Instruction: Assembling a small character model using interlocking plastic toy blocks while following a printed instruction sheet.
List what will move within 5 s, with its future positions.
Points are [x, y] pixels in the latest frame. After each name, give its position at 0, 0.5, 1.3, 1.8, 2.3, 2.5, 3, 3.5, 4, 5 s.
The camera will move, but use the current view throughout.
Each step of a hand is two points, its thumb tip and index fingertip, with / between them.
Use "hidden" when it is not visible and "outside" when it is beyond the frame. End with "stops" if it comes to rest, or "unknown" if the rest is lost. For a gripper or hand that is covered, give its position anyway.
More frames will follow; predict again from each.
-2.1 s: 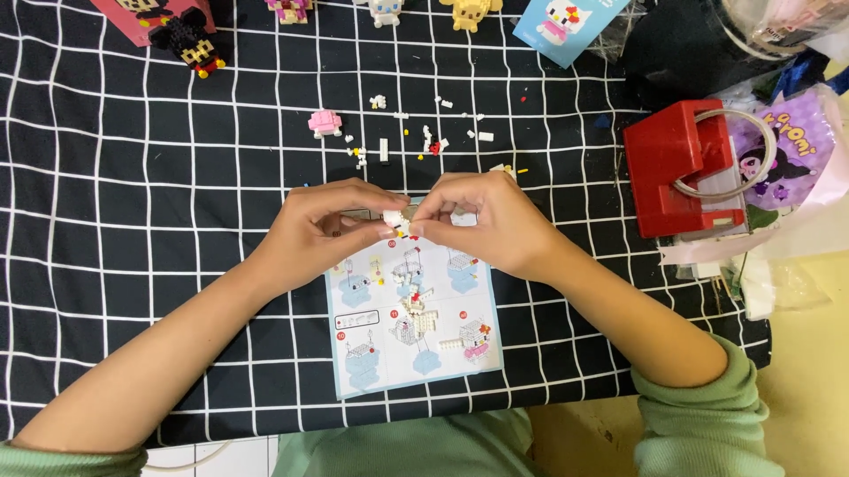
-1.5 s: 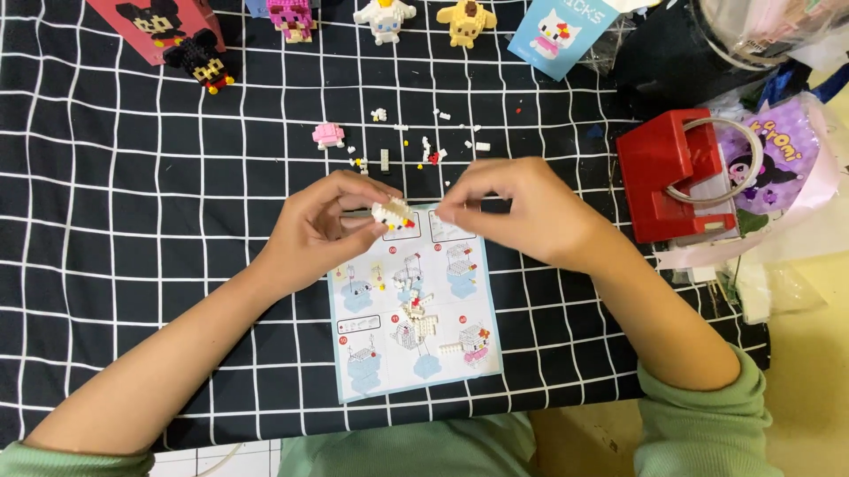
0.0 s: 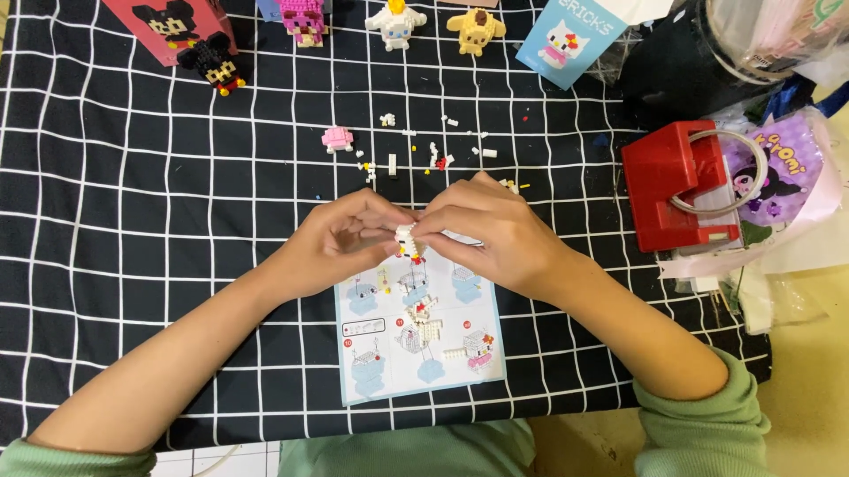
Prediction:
partly built white brick character head: [407, 242] [405, 243] [402, 236] [399, 230] [386, 207] [387, 207] [391, 209] [392, 209] [391, 209] [400, 226]
left hand: [401, 250]/[414, 221] [395, 246]/[412, 221] [397, 236]/[406, 215] [391, 228]/[401, 209] [372, 206]/[384, 186] [375, 217]/[386, 187] [379, 231]/[387, 185] [382, 233]/[388, 188] [382, 230]/[388, 187] [392, 242]/[403, 208]
right hand: [423, 237]/[416, 239] [422, 234]/[416, 236] [417, 231]/[410, 234] [423, 227]/[414, 227] [475, 265]/[478, 273] [457, 283]/[459, 293] [444, 309]/[442, 317] [435, 294]/[440, 301] [415, 284]/[419, 287] [414, 292]/[426, 303]

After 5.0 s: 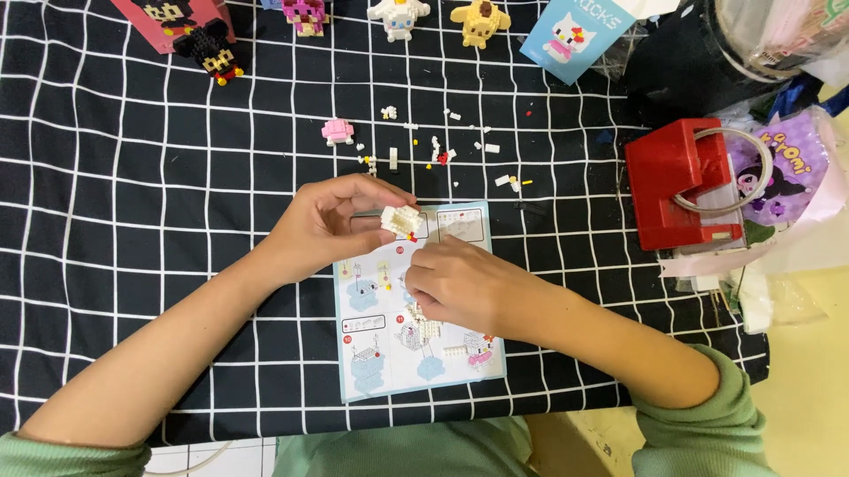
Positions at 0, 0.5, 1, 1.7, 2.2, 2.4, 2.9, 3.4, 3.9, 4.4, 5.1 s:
partly built white brick character head: [402, 221] [406, 248] [405, 250] [405, 254] [405, 251] [406, 250] [398, 219] [388, 213] [387, 209] [388, 204] [405, 225]
left hand: [394, 238]/[406, 203] [399, 261]/[423, 230] [399, 267]/[424, 237] [401, 254]/[418, 236] [400, 251]/[414, 235] [402, 249]/[419, 229] [396, 222]/[415, 192] [382, 207]/[408, 189] [384, 199]/[407, 178] [384, 209]/[396, 181] [405, 251]/[422, 204]
right hand: [415, 289]/[427, 300] [430, 249]/[421, 259] [413, 256]/[403, 267] [419, 254]/[410, 260] [416, 244]/[411, 256] [417, 241]/[413, 254] [418, 226]/[407, 225] [453, 241]/[448, 244] [442, 299]/[447, 306] [442, 327]/[446, 327] [445, 232]/[440, 222]

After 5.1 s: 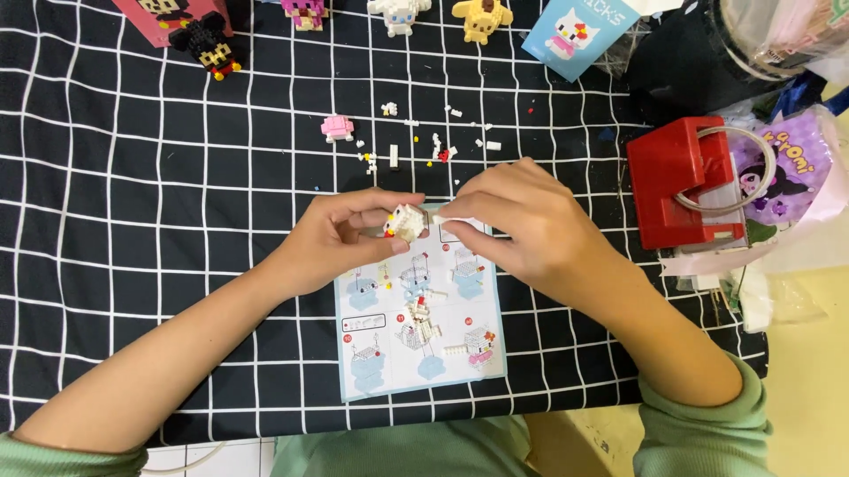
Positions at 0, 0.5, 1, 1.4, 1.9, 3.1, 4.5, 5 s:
small white brick: [439, 219] [417, 217] [419, 218] hidden hidden hidden hidden hidden
left hand: [406, 249]/[424, 202] [409, 264]/[421, 210] [419, 253]/[421, 200] [395, 223]/[411, 200] [404, 221]/[416, 198] [417, 242]/[415, 203] [407, 233]/[411, 204] [405, 234]/[408, 201]
right hand: [447, 230]/[442, 220] [420, 233]/[423, 222] [425, 221]/[422, 222] [431, 216]/[424, 213] [431, 220]/[421, 216] [420, 228]/[425, 244] [413, 230]/[402, 228] [413, 230]/[403, 233]

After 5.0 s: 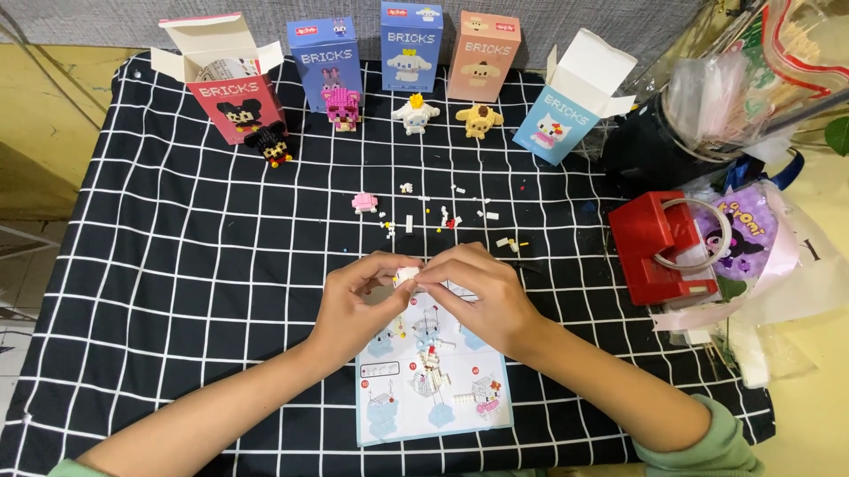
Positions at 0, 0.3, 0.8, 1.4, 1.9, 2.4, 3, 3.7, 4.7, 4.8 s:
partly built white brick character head: [406, 277] [407, 276] [407, 275] [407, 278] [408, 279] [408, 273] [412, 270] [417, 291] [415, 281] [416, 281]
right hand: [424, 283]/[415, 284] [424, 281]/[415, 281] [426, 283]/[418, 281] [427, 284]/[419, 279] [430, 286]/[420, 280] [427, 275]/[420, 274] [433, 272]/[424, 267] [430, 282]/[425, 278] [506, 353]/[465, 324] [494, 359]/[449, 328]

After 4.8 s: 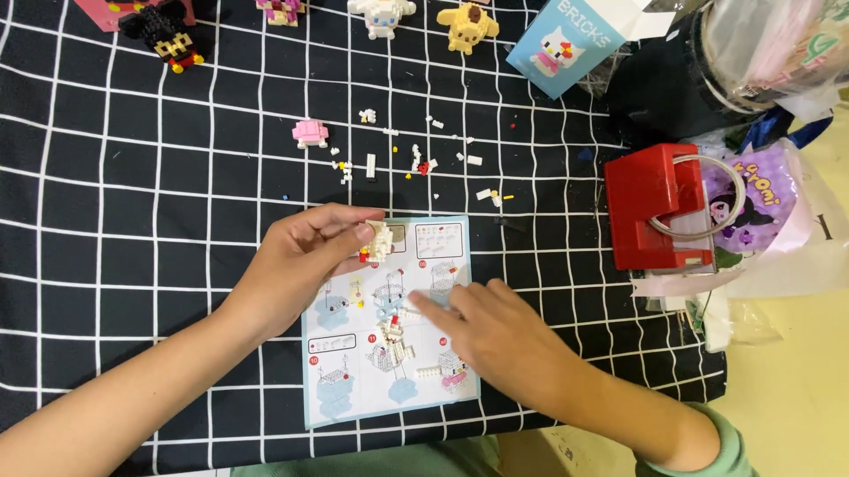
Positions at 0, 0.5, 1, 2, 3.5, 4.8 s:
partly built white brick character head: [377, 241] [378, 243] [389, 260] [388, 266] stops
left hand: [369, 232]/[384, 215] [365, 237]/[386, 221] [388, 295]/[394, 243] [389, 292]/[398, 248] stops
right hand: [463, 325]/[415, 291] [474, 267]/[462, 250] [464, 286]/[452, 278] [467, 286]/[453, 276] [466, 318]/[448, 302] [466, 297]/[451, 291]

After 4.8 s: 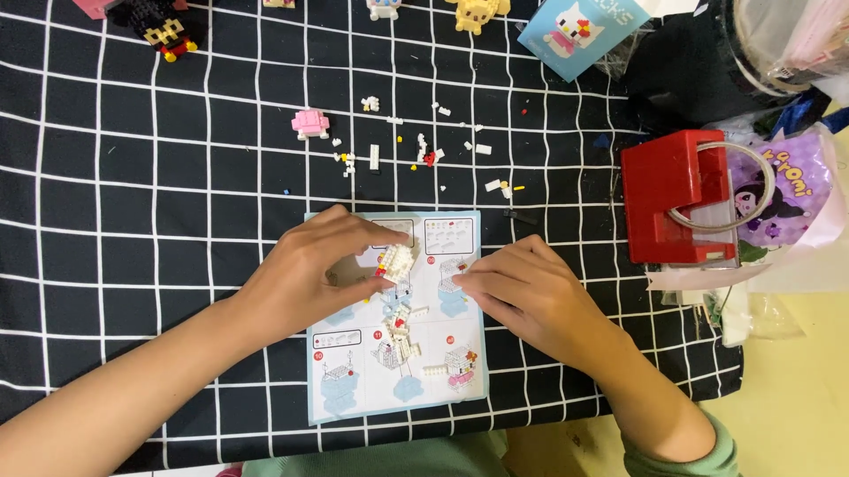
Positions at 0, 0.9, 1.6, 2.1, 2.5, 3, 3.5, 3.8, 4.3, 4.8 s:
small white brick: [459, 269] [466, 259] [412, 255] hidden hidden hidden hidden hidden hidden hidden
left hand: [390, 284]/[407, 241] [387, 288]/[403, 242] [389, 295]/[403, 244] [388, 293]/[403, 227] [385, 295]/[398, 224] [386, 294]/[397, 217] [384, 295]/[393, 209] stops
right hand: [472, 293]/[457, 287] [471, 269]/[468, 252] [417, 264]/[410, 251] [406, 265]/[402, 250] [414, 266]/[398, 251] [417, 261]/[392, 238] [415, 257]/[402, 248] [415, 255]/[407, 253] [414, 256]/[410, 263] [413, 254]/[412, 260]

